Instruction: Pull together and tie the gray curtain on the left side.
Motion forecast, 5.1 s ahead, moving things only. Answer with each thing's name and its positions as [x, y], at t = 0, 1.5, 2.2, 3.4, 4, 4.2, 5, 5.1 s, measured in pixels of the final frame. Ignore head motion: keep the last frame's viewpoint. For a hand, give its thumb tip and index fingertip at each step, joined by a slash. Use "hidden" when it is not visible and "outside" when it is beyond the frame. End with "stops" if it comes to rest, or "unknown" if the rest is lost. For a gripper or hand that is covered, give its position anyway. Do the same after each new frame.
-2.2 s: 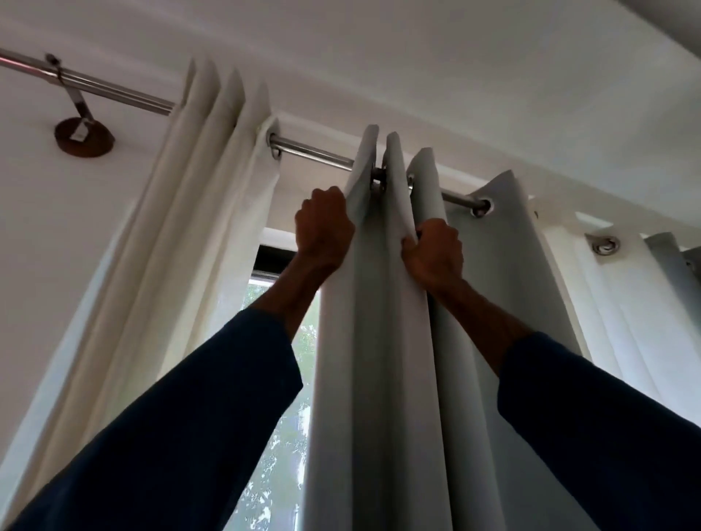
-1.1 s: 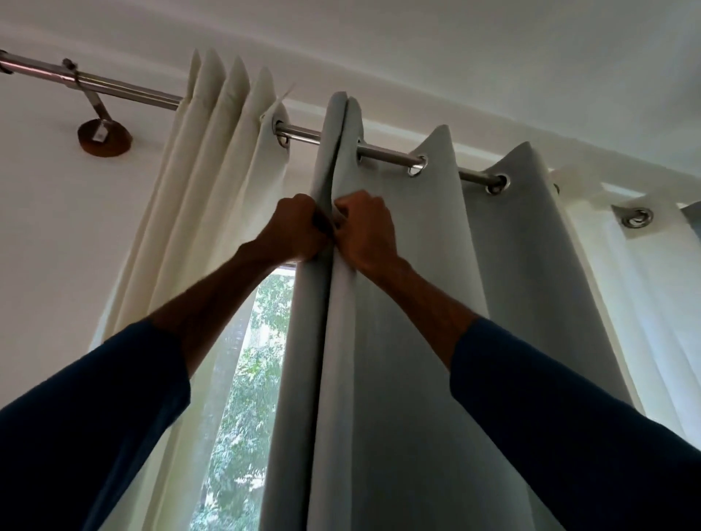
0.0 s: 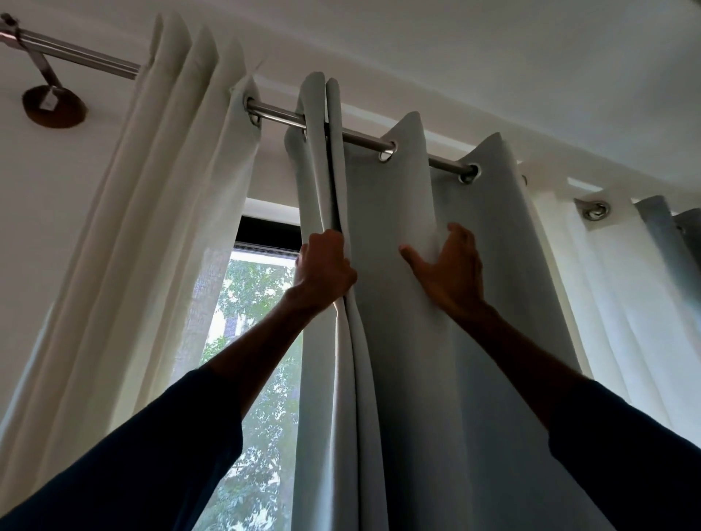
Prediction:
gray eyelet curtain: [405, 339] [406, 403] [409, 345] [359, 458] [363, 412] [369, 420] [345, 474] [338, 476]
left hand: [345, 262]/[338, 257] [376, 269]/[346, 291] [350, 290]/[333, 289] [375, 312]/[347, 345] [344, 336]/[325, 326] [339, 355]/[329, 350] [362, 384]/[346, 398] [368, 386]/[349, 391]
right hand: [404, 248]/[448, 227] [352, 312]/[356, 324] [472, 303]/[480, 306] [366, 388]/[352, 388] [390, 383]/[401, 385] [407, 373]/[414, 362] [346, 451]/[340, 441] [345, 464]/[338, 459]

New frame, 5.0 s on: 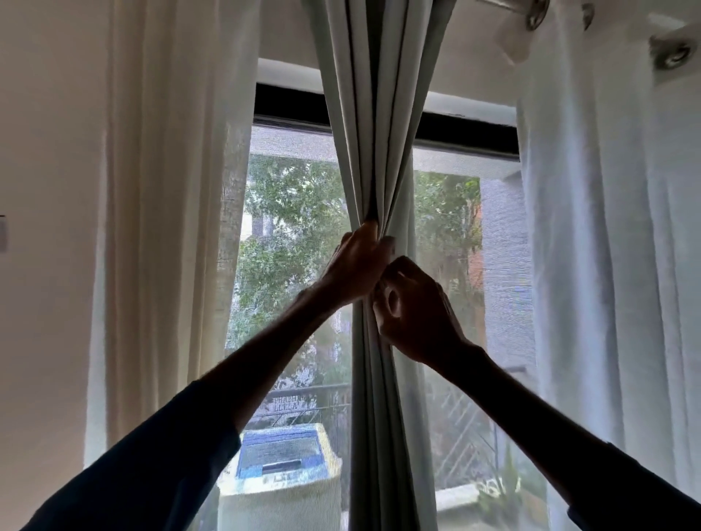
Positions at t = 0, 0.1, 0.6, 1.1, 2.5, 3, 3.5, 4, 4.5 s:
gray eyelet curtain: [378, 307] [372, 309] [386, 323] [387, 331] outside outside outside outside outside
left hand: [392, 238]/[378, 249] [397, 241]/[380, 246] [382, 257]/[366, 203] [378, 250]/[347, 206] outside outside outside outside outside
right hand: [378, 290]/[374, 284] [378, 299]/[372, 297] [400, 254]/[405, 253] [407, 268]/[390, 278] outside outside outside outside outside

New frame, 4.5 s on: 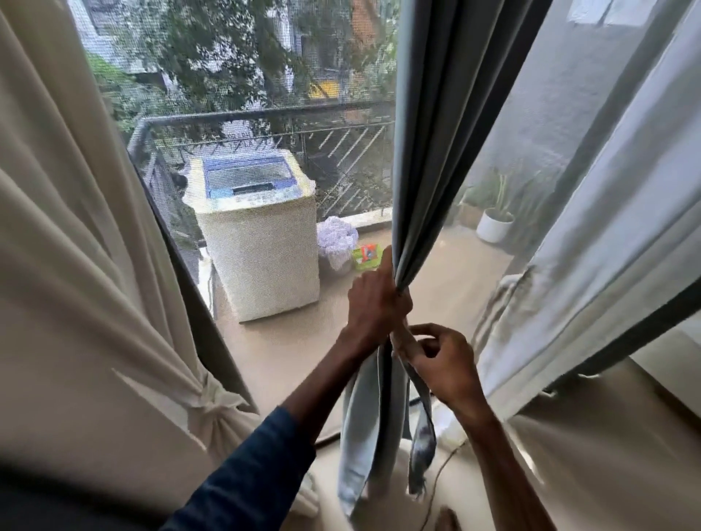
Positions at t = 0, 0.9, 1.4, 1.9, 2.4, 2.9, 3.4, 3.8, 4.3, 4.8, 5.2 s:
gray eyelet curtain: [414, 241] [401, 253] [404, 248] [401, 243] [402, 233] [397, 238] [378, 233] [381, 238] [384, 239] [386, 236] [392, 240]
gray fabric tieback strap: [419, 405] [415, 322] [398, 323] [391, 324] [393, 307] [383, 312] [373, 318] [384, 309] [389, 312] [407, 307] [413, 309]
left hand: [399, 285]/[391, 252] [388, 308]/[381, 300] [402, 299]/[391, 289] [379, 307]/[373, 303] [399, 280]/[378, 276] [378, 283]/[375, 276] [381, 269]/[365, 272] [385, 267]/[372, 273] [385, 281]/[375, 283] [390, 272]/[372, 287] [393, 272]/[377, 292]
right hand: [395, 330]/[402, 340] [416, 309]/[438, 289] [413, 317]/[397, 315] [405, 312]/[399, 311] [366, 328]/[373, 328] [355, 325]/[373, 350] [375, 331]/[380, 337] [407, 320]/[408, 328] [433, 303]/[437, 305] [449, 274]/[442, 277] [443, 268]/[444, 255]

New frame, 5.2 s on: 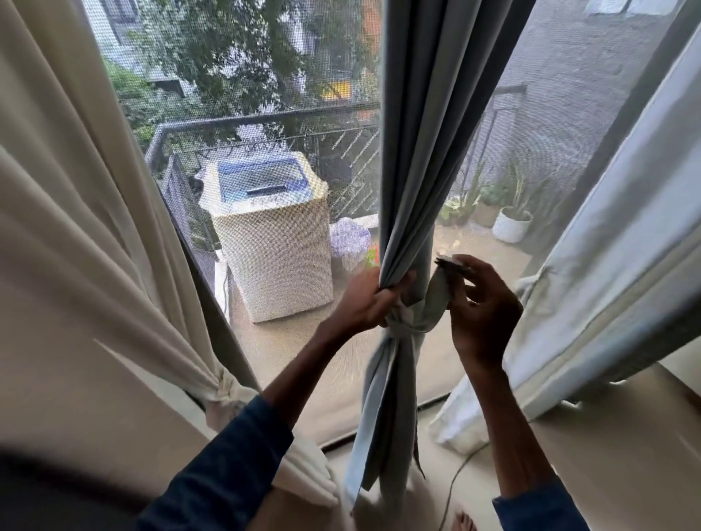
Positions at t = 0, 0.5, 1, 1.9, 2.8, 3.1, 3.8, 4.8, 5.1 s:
gray eyelet curtain: [405, 241] [408, 242] [408, 232] [409, 239] [404, 230] [399, 234] [395, 238] [399, 247] [418, 249]
gray fabric tieback strap: [427, 312] [415, 329] [412, 328] [413, 319] [413, 307] [409, 299] [405, 301] [405, 302] [409, 313]
left hand: [407, 274]/[391, 294] [409, 274]/[398, 286] [412, 274]/[401, 285] [410, 272]/[395, 286] [409, 265]/[394, 283] [403, 259]/[389, 275] [400, 261]/[386, 277] [402, 262]/[387, 279] [418, 271]/[397, 282]
right hand: [458, 270]/[460, 256] [412, 313]/[401, 296] [421, 302]/[412, 297] [442, 313]/[432, 307] [443, 310]/[411, 286] [422, 317]/[424, 303] [415, 318]/[410, 315] [420, 310]/[421, 310] [413, 349]/[411, 343]

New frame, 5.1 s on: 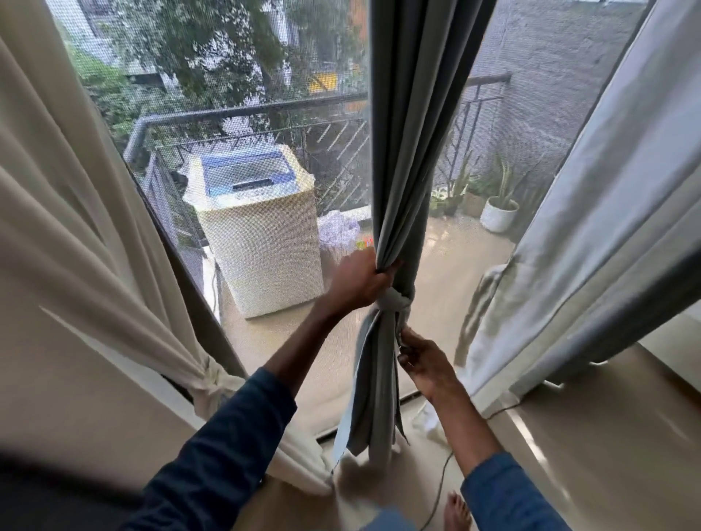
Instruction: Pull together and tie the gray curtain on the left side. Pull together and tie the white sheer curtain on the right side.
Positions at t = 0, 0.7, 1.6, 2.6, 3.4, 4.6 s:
gray eyelet curtain: [399, 235] [401, 253] hidden hidden hidden hidden
white sheer curtain: [602, 214] [602, 214] [602, 214] outside outside outside
gray fabric tieback strap: [394, 301] [394, 315] [394, 315] hidden hidden hidden
left hand: [400, 258]/[380, 270] [391, 328]/[350, 333] [535, 297]/[533, 325] unknown
right hand: [399, 336]/[397, 330] [423, 329]/[413, 330] [605, 321]/[591, 313] unknown

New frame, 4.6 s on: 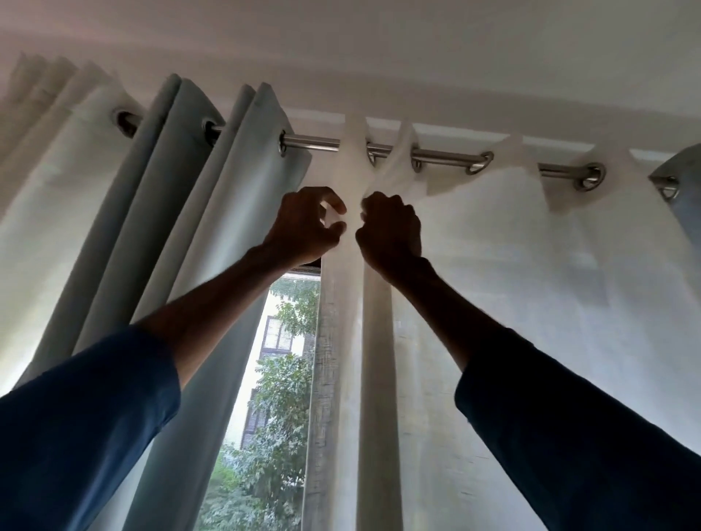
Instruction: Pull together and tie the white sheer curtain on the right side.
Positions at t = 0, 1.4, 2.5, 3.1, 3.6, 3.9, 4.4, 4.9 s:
white sheer curtain: [460, 307] [503, 356] [491, 366] [489, 365] [505, 373] [501, 359] [449, 359] [385, 359]
left hand: [344, 223]/[342, 212] [389, 285]/[380, 282] [374, 303]/[385, 289] [383, 289]/[383, 298] [398, 304]/[389, 311] [389, 296]/[382, 311] [387, 294]/[376, 309] [360, 280]/[366, 284]
right hand: [376, 216]/[367, 212] [512, 271]/[580, 257] [399, 255]/[406, 260] [408, 316]/[414, 328] [418, 325]/[427, 337] [535, 296]/[617, 302] [492, 280]/[495, 277] [406, 279]/[403, 289]

